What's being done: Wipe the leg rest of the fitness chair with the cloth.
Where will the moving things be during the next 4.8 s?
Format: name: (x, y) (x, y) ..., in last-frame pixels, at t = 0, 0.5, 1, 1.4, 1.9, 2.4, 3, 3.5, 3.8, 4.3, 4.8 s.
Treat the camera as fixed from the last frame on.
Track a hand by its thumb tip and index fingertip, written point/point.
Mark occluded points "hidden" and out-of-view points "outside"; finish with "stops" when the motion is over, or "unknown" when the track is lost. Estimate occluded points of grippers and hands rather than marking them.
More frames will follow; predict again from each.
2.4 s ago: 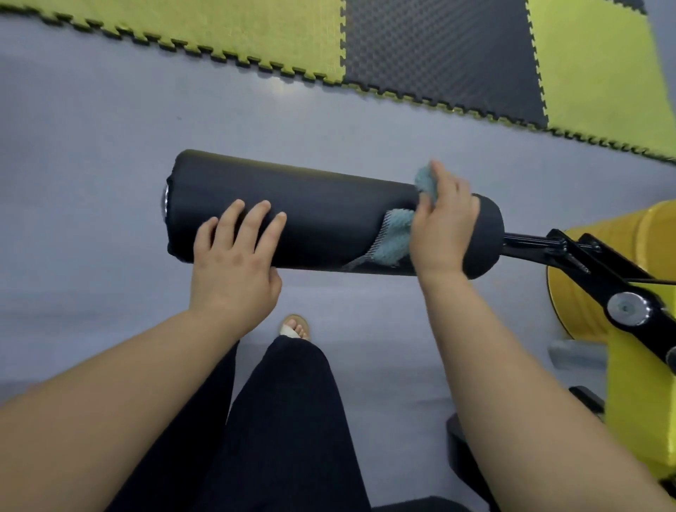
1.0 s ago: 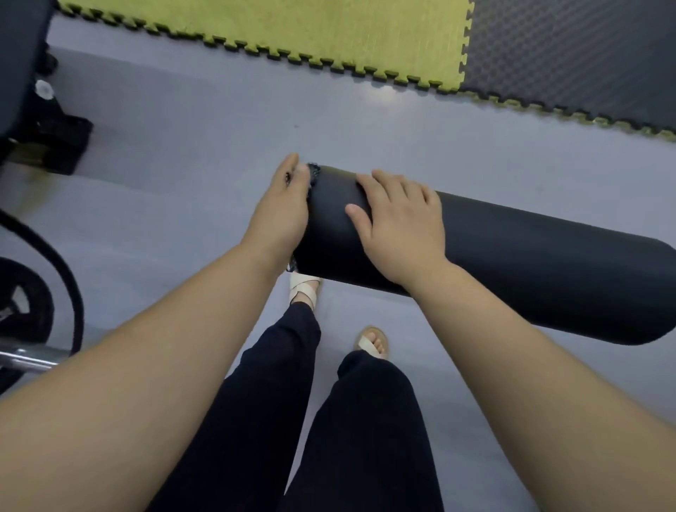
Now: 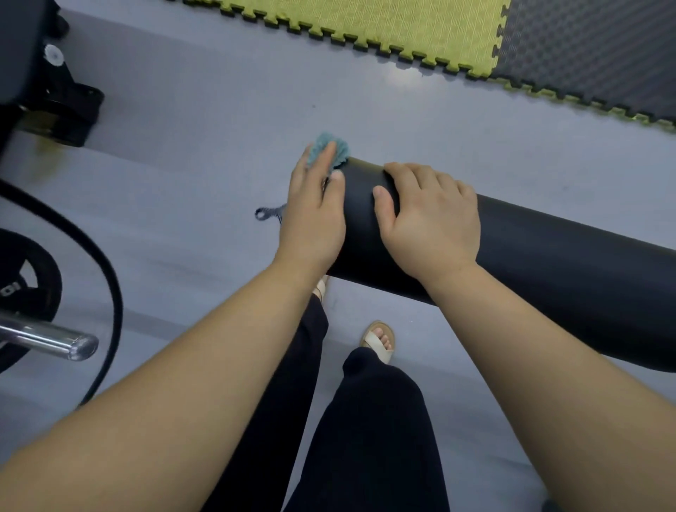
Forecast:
teal cleaning cloth: (326, 154) (317, 176) (341, 145) (320, 184) (312, 196) (328, 164) (328, 185) (539, 303) (560, 280) (391, 245) (427, 254)
left hand: (333, 170)/(333, 138) (324, 210)/(317, 165) (337, 149)/(327, 118) (335, 193)/(317, 163) (323, 215)/(331, 215) (316, 175)/(321, 169) (315, 209)/(322, 187) (532, 288)/(573, 294) (385, 236)/(397, 200) (334, 198)/(345, 168) (330, 155)/(349, 161)
right hand: (382, 186)/(392, 168) (380, 188)/(391, 171) (382, 186)/(392, 169) (381, 189)/(392, 169) (383, 186)/(393, 168) (381, 187)/(392, 167) (378, 204)/(391, 181) (527, 294)/(556, 249) (603, 248)/(631, 223) (399, 165)/(392, 158) (347, 190)/(344, 172)

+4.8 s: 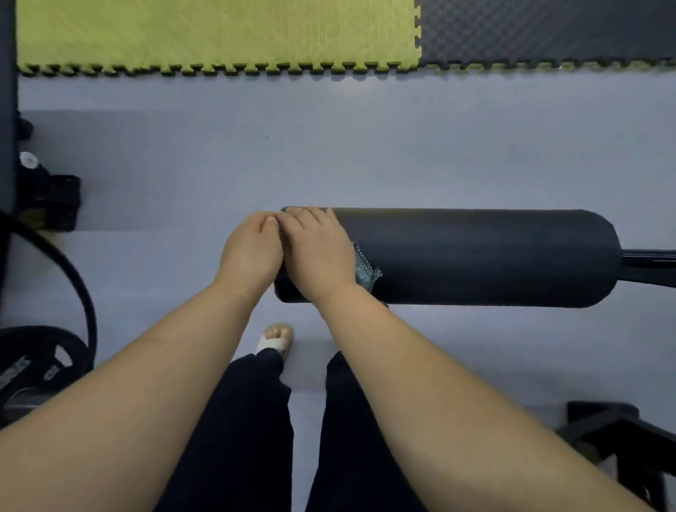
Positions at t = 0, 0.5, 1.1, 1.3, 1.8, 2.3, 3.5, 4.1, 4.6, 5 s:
teal cleaning cloth: (364, 269) (396, 245) (514, 303) (498, 301) (514, 453) outside outside hidden hidden hidden
left hand: (265, 221)/(284, 216) (310, 234)/(325, 225) (382, 282)/(394, 261) (406, 274)/(411, 246) (570, 492)/(556, 447) outside outside unknown
right hand: (289, 239)/(284, 224) (394, 256)/(398, 235) (513, 312)/(538, 292) (468, 280)/(492, 262) (533, 439)/(547, 435) outside outside unknown

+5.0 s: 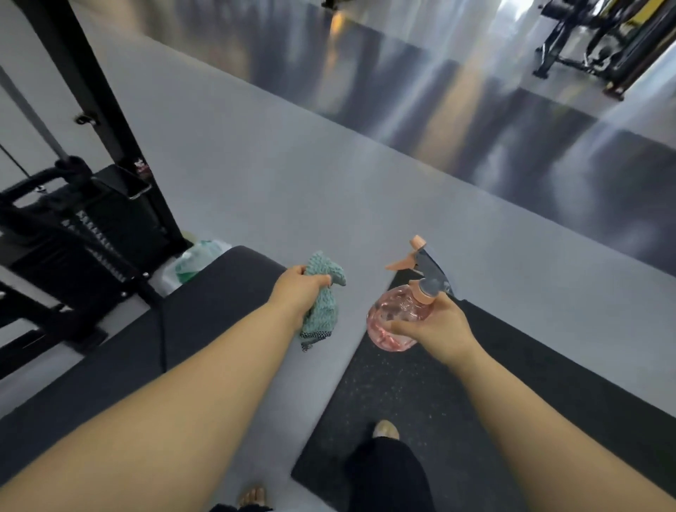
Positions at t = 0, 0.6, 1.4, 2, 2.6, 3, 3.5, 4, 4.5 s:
teal cleaning cloth: (321, 299) (343, 178) (239, 173) (250, 194) (254, 225) (259, 265) (261, 272) (266, 257) (194, 255)
pink spray bottle: (408, 306) (394, 163) (241, 127) (218, 165) (218, 219) (234, 270) (234, 286) (239, 271) (239, 271)
left hand: (331, 277)/(326, 274) (342, 155)/(332, 162) (224, 153)/(215, 173) (235, 189)/(237, 202) (245, 226)/(245, 234) (253, 266)/(254, 274) (255, 273)/(254, 281) (255, 256)/(255, 258) (217, 259)/(219, 269)
right hand: (385, 325)/(400, 299) (396, 171)/(392, 158) (254, 131)/(242, 123) (233, 163)/(217, 163) (230, 218)/(219, 217) (246, 268)/(233, 272) (245, 286)/(230, 284) (246, 262)/(246, 267) (189, 251)/(183, 256)

